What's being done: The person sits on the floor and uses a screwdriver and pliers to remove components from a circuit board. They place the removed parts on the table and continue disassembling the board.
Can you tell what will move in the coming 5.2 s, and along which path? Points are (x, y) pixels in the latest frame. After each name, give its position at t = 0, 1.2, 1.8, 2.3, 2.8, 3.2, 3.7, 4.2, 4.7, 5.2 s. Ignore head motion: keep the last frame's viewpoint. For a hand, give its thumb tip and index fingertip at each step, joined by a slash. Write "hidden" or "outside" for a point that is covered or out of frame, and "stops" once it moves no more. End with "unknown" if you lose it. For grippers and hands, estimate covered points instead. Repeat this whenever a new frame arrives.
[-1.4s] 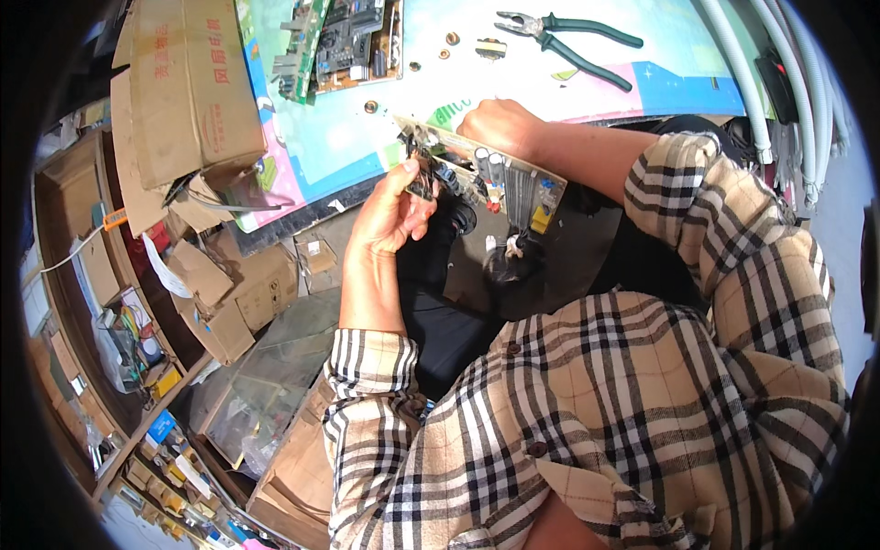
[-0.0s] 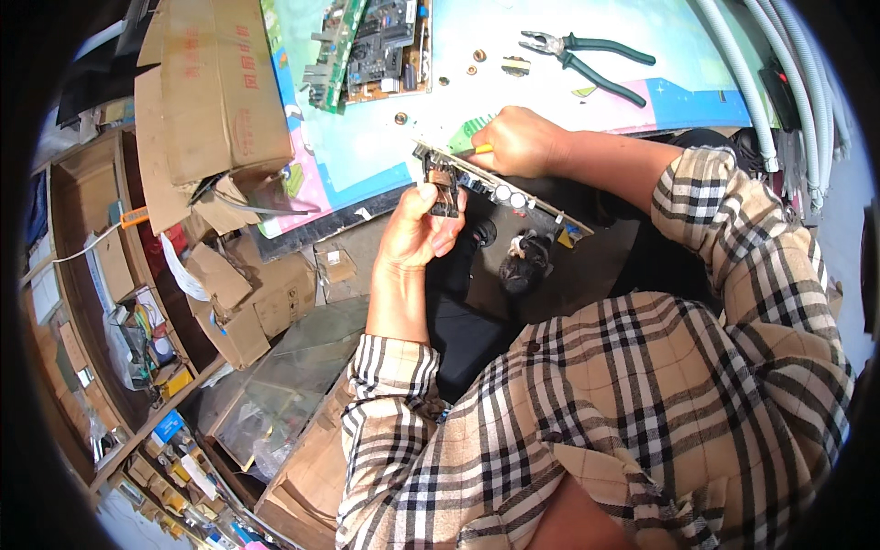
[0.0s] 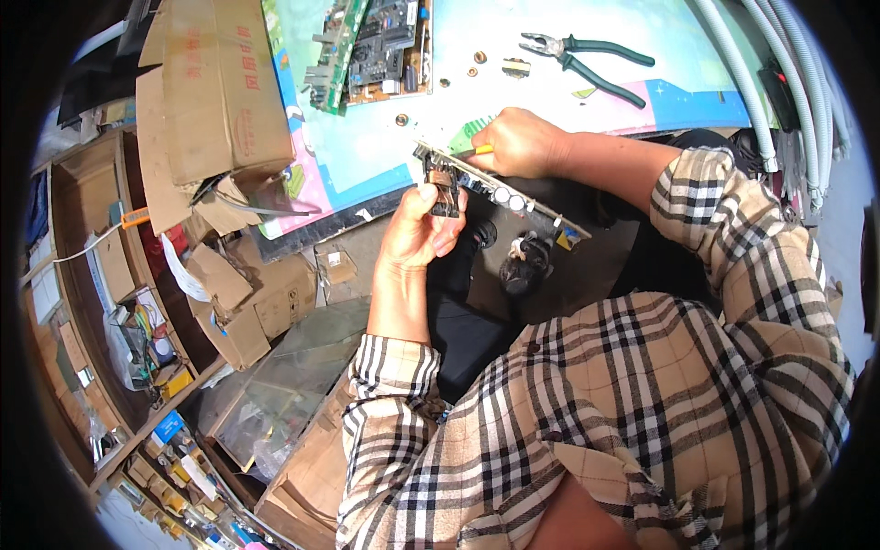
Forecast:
beige circuit board with heat sink: (498, 194) (455, 152) (451, 160) (457, 163) (460, 168) (443, 167) (444, 172) (458, 174) (463, 187) (458, 190)
small yellow-handled cutters: (476, 150) (552, 10) stops
long green-handled screwdriver: hidden outside outside outside outside outside (533, 106) (549, 110) (581, 115) (545, 117)
left hand: (425, 182)/(461, 204) (411, 132)/(423, 157) (391, 146)/(418, 160) (394, 132)/(418, 147) (394, 137)/(415, 157) (372, 131)/(402, 157) (368, 136)/(398, 162) (418, 139)/(419, 172) (464, 153)/(455, 184) (480, 171)/(447, 176)
right hand: (468, 162)/(483, 157) (484, 61)/(494, 35) (453, 139)/(471, 136) (457, 136)/(478, 136) outside (626, 22)/(621, 1) (584, 122)/(574, 105) (604, 129)/(596, 108) (645, 127)/(628, 102) (608, 119)/(595, 100)

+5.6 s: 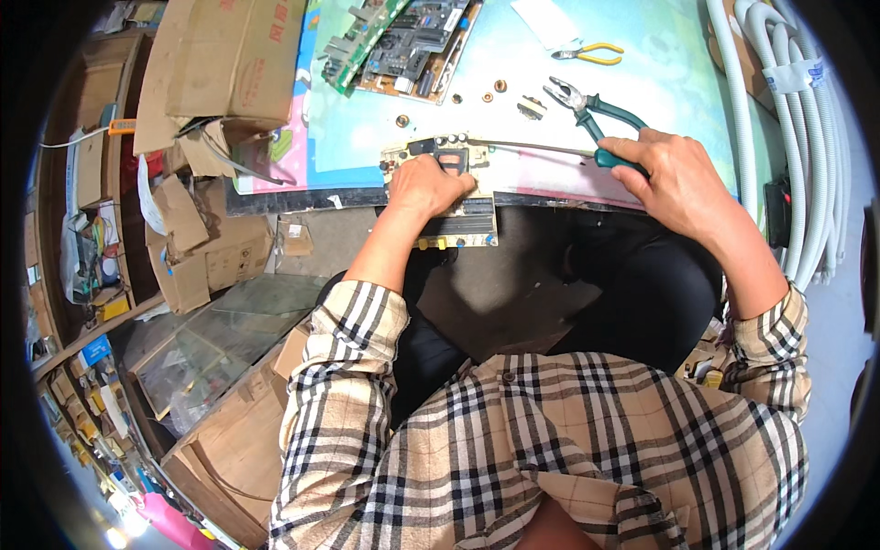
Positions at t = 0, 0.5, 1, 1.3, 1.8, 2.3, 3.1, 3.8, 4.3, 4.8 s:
beige circuit board with heat sink: (444, 192) (446, 194) (446, 199) (436, 151) (426, 146) (432, 155) (429, 175) (433, 178) stops
long green-handled screwdriver: (579, 153) (568, 127) (583, 157) (584, 160) (577, 153) (593, 166) (582, 142) (497, 99) (555, 126) (555, 127)
left hand: (470, 179)/(433, 175) (474, 193)/(401, 176) (386, 196)/(403, 212) (380, 128)/(376, 148) (477, 158)/(422, 109) (459, 167)/(434, 134) (454, 199)/(444, 174) (460, 205)/(434, 157) (453, 214)/(411, 151) (460, 215)/(418, 156)
right hand: (624, 168)/(617, 146) (626, 129)/(611, 111) (636, 168)/(641, 161) (644, 180)/(654, 174) (635, 171)/(647, 162) (635, 188)/(644, 177) (603, 142)/(618, 131) (498, 78)/(513, 60) (579, 113)/(605, 107) (583, 121)/(615, 108)

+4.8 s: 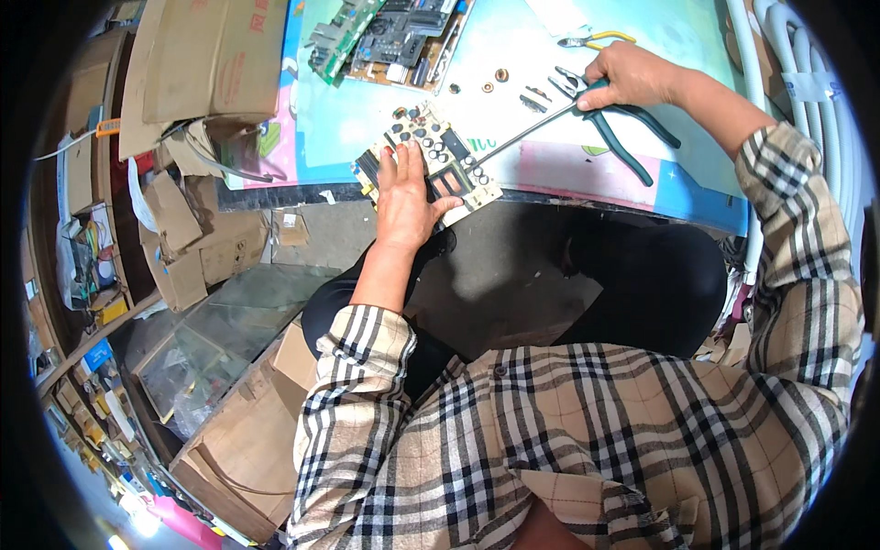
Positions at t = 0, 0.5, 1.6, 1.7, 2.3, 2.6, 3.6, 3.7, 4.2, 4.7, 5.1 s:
beige circuit board with heat sink: (428, 169) (428, 169) (433, 163) (444, 156) (426, 156) (417, 156) (416, 157) (414, 156) (409, 163) (404, 164) (413, 158)
long green-handled screwdriver: (553, 117) (574, 157) (463, 139) (494, 125) (544, 220) (529, 227) (547, 232) (568, 233) (575, 214) (547, 162) (539, 191)
left hand: (454, 202)/(409, 143) (461, 200)/(422, 159) (473, 192)/(435, 143) (477, 187)/(442, 142) (453, 183)/(431, 155) (446, 188)/(424, 164) (443, 186)/(425, 171) (438, 185)/(424, 174) (431, 185)/(429, 186) (432, 186)/(433, 187) (439, 179)/(436, 180)
right hand: (580, 107)/(612, 93) (607, 163)/(627, 142) (502, 113)/(513, 87) (514, 110)/(532, 82) (564, 258)/(588, 254) (546, 259)/(569, 262) (581, 256)/(586, 282) (601, 261)/(612, 270) (625, 241)/(614, 207) (619, 165)/(584, 143) (611, 219)/(587, 185)

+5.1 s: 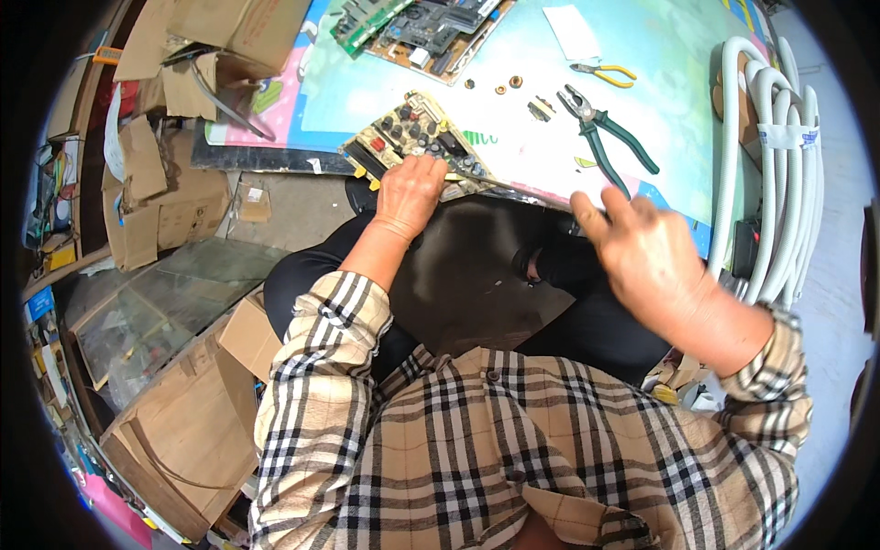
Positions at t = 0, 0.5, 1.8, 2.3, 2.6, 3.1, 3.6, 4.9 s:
beige circuit board with heat sink: (417, 151) (421, 144) (423, 150) (423, 146) (424, 146) (426, 151) (414, 149) (459, 131)
long green-handled screwdriver: (553, 202) (561, 209) (543, 217) (546, 211) (535, 218) (536, 211) (537, 202) (529, 173)
left hand: (437, 178)/(436, 178) (438, 175)/(429, 161) (452, 143)/(436, 150) (446, 162)/(435, 136) (454, 160)/(432, 140) (456, 149)/(435, 138) (432, 127)/(411, 129) (421, 85)/(441, 111)
right hand: (616, 240)/(600, 204) (600, 248)/(590, 213) (564, 258)/(572, 227) (565, 249)/(565, 223) (549, 254)/(558, 232) (550, 250)/(556, 225) (553, 249)/(560, 213) (553, 233)/(563, 216)

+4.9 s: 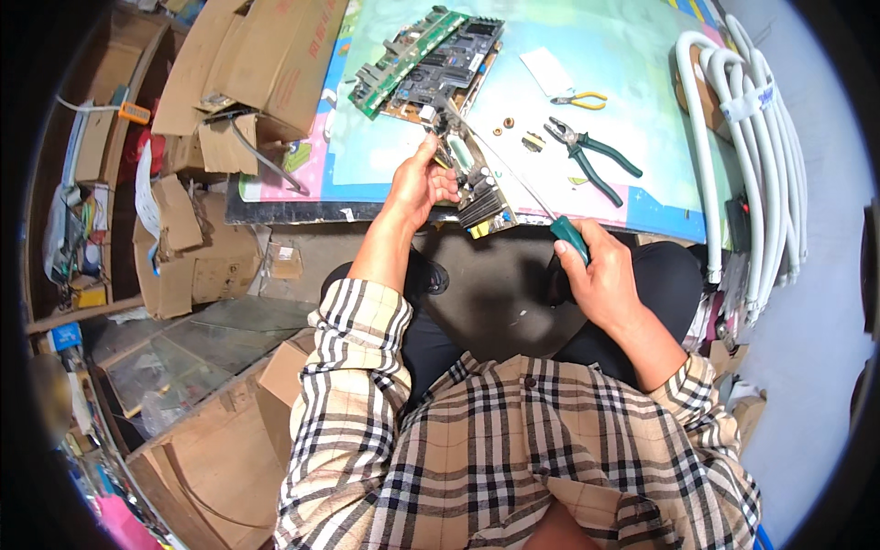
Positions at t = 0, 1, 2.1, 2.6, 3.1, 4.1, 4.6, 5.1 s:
beige circuit board with heat sink: (469, 170) (490, 160) (494, 162) (486, 164) (492, 166) (497, 179) (505, 184) (505, 182)
small yellow-handled cutters: (580, 99) (580, 99) (580, 99) (580, 99) (580, 99) (605, 81) (511, 151) (503, 142)
long green-handled screwdriver: (533, 197) (526, 153) (523, 165) (625, 121) (636, 121) (657, 133) stops
left hand: (430, 133)/(450, 155) (458, 124)/(473, 147) (456, 120)/(468, 138) (445, 126)/(460, 144) (448, 134)/(464, 153) (458, 142)/(479, 165) (476, 138)/(495, 164) (477, 135)/(494, 166)
right hand: (562, 246)/(570, 230) (567, 248)/(550, 200) (569, 250)/(549, 197) (632, 173)/(639, 138) (646, 149)/(649, 133) (607, 97)/(613, 99) (534, 173)/(536, 172) (520, 184)/(530, 171)

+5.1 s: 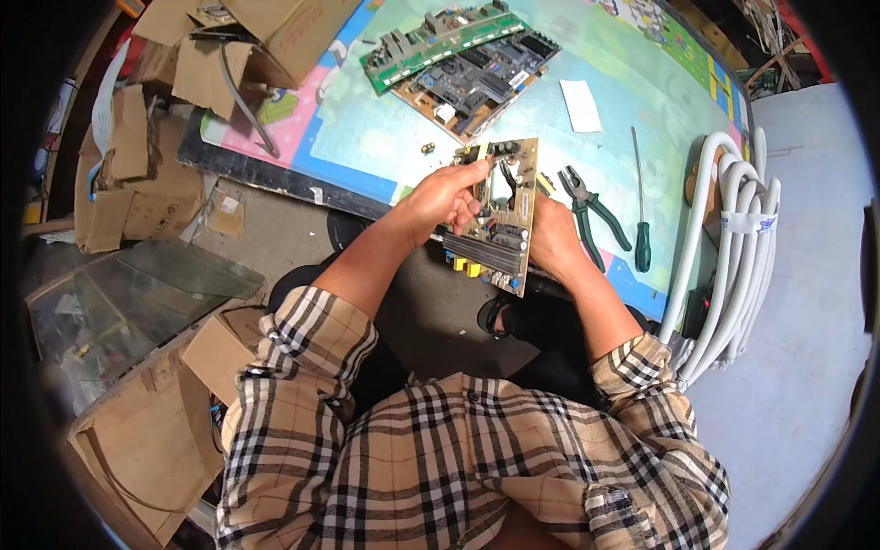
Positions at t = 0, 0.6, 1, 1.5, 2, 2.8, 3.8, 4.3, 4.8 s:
small yellow-handled cutters: (507, 177) (510, 178) (510, 178) (508, 181) (511, 185) (515, 202) hidden hidden hidden
left hand: (482, 160)/(485, 196) (488, 163)/(489, 195) (499, 184)/(488, 199) (496, 192)/(482, 203) (488, 196)/(482, 207) (450, 179)/(465, 194) (458, 188)/(458, 218) (471, 201)/(459, 204) (470, 196)/(470, 210)
right hand: (504, 221)/(516, 209) (508, 221)/(525, 208) (513, 218)/(527, 200) (503, 207)/(510, 205) (493, 195)/(503, 217) (499, 211)/(503, 216) (512, 214)/(508, 203) (494, 209)/(502, 201) (492, 208)/(499, 209)

